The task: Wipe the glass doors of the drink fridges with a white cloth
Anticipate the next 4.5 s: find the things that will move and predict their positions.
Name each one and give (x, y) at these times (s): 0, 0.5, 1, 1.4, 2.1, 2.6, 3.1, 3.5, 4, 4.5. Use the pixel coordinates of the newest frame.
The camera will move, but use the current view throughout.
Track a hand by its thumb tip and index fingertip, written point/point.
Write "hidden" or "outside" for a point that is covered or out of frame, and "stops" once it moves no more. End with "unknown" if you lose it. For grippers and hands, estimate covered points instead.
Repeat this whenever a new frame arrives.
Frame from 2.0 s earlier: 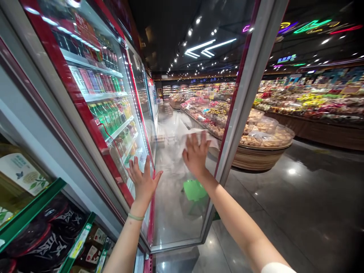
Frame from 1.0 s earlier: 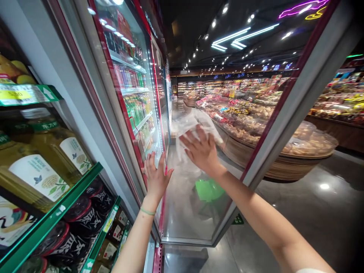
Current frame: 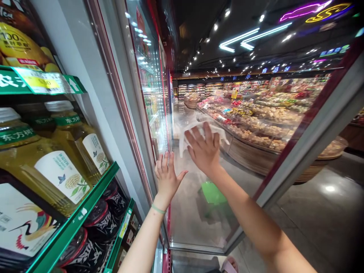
white cloth: (202, 136) (190, 140) (184, 136) (171, 135) (172, 155) (196, 168) (237, 172) (246, 175) (238, 177) (234, 167)
glass fridge door: (219, 125) (222, 130) (227, 134) (224, 134) (218, 136) (220, 135) (213, 127) (219, 119) (224, 114) (219, 114)
left hand: (186, 170)/(172, 154) (181, 169)/(165, 155) (180, 171)/(162, 156) (180, 172)/(163, 158) (153, 179)/(154, 173) (168, 166)/(173, 161) (225, 152)/(244, 148) (226, 154)/(246, 145) (224, 149)/(243, 140) (214, 146)/(228, 137)
right hand: (191, 145)/(185, 132) (183, 147)/(173, 135) (178, 146)/(166, 134) (168, 144)/(152, 135) (172, 165)/(158, 159) (191, 173)/(183, 165) (226, 178)/(226, 169) (233, 181)/(235, 172) (232, 180)/(232, 172) (224, 170)/(227, 161)

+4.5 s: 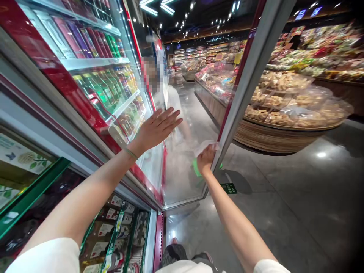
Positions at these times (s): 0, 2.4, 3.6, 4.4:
white cloth: (207, 149) (157, 162) (182, 156) (190, 153)
glass fridge door: (171, 91) (156, 99) (169, 96) (174, 96)
left hand: (170, 131)/(183, 121) (136, 139)/(147, 128) (140, 138)/(148, 127) (166, 149)/(180, 143)
right hand: (197, 152)/(201, 143) (157, 168)/(152, 163) (176, 162)/(176, 157) (183, 159)/(182, 154)

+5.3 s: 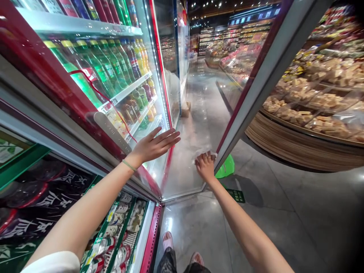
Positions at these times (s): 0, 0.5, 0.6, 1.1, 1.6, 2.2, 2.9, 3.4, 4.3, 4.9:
white cloth: (205, 156) (203, 153) (201, 155) (215, 163) (191, 164) (195, 163) (211, 167) (199, 166) (176, 165) (145, 174)
glass fridge door: (176, 80) (166, 113) (166, 122) (167, 162) (168, 164) (170, 166) (171, 169) (169, 169) (173, 158) (173, 161)
left hand: (166, 147)/(181, 141) (159, 160)/(162, 155) (160, 165)/(161, 160) (162, 169)/(162, 166) (162, 171)/(162, 167) (162, 173)/(162, 168) (164, 179)/(160, 166) (163, 175)/(161, 169) (161, 178)/(159, 178) (158, 181)/(157, 181)
right hand: (198, 161)/(196, 156) (194, 159)/(192, 154) (194, 159)/(192, 155) (207, 166)/(205, 160) (188, 167)/(184, 162) (188, 167)/(185, 160) (202, 171)/(199, 165) (193, 170)/(191, 163) (168, 168)/(162, 161) (146, 176)/(135, 177)

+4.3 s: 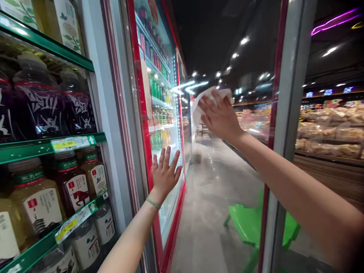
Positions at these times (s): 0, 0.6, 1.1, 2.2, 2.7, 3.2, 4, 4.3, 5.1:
white cloth: (210, 102) (166, 126) (157, 123) (191, 166) (214, 172) (194, 178) (173, 156) (164, 163) (182, 191)
glass fridge door: (205, 106) (205, 107) (206, 113) (213, 121) (210, 124) (207, 127) (205, 136) (204, 137) (204, 140)
left hand: (180, 166)/(179, 152) (174, 171)/(175, 160) (174, 190)/(169, 173) (171, 196)/(166, 180) (171, 197)/(167, 181) (169, 204)/(166, 188) (174, 222)/(166, 206) (174, 228)/(168, 212) (167, 236)/(161, 220)
right hand: (198, 117)/(192, 102) (165, 134)/(152, 125) (153, 140)/(141, 129) (189, 173)/(175, 164) (205, 185)/(198, 174) (194, 189)/(178, 187) (171, 174)/(158, 166) (162, 180)/(148, 173) (179, 205)/(164, 198)

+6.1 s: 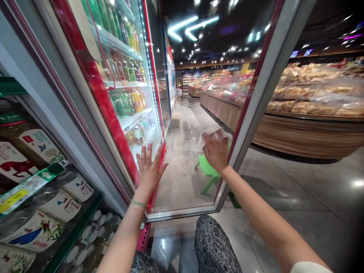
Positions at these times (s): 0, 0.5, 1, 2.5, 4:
white cloth: (214, 138) (215, 148) (211, 159) (202, 178) (179, 154)
glass fridge door: (173, 76) (174, 87) (176, 97) (184, 114) (176, 107)
left hand: (166, 162)/(161, 147) (167, 161)/(161, 146) (168, 164)/(165, 150) (183, 183)/(183, 172) (156, 182)/(150, 169)
right hand: (203, 147)/(199, 135) (208, 153)/(207, 143) (204, 163)/(200, 155) (195, 183)/(190, 177) (171, 166)/(166, 156)

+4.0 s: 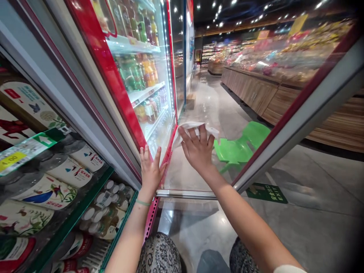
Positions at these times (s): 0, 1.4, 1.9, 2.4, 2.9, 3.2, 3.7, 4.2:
white cloth: (196, 132) (154, 147) (192, 129) (216, 165) (242, 172) (225, 175) (220, 180) (212, 178)
glass fridge door: (199, 64) (185, 62) (195, 55) (207, 63) (212, 92) (211, 96) (205, 105) (198, 102)
left hand: (167, 162)/(160, 147) (130, 165)/(128, 152) (147, 169)/(142, 156) (184, 168)/(181, 155) (189, 172)/(186, 161) (189, 171)/(183, 159) (189, 173)/(182, 161) (185, 176)/(181, 168)
right hand: (185, 145)/(179, 132) (151, 154)/(138, 146) (182, 143)/(170, 131) (204, 172)/(197, 165) (227, 175)/(238, 166) (215, 176)/(215, 166) (222, 177)/(230, 175) (216, 173)/(221, 171)

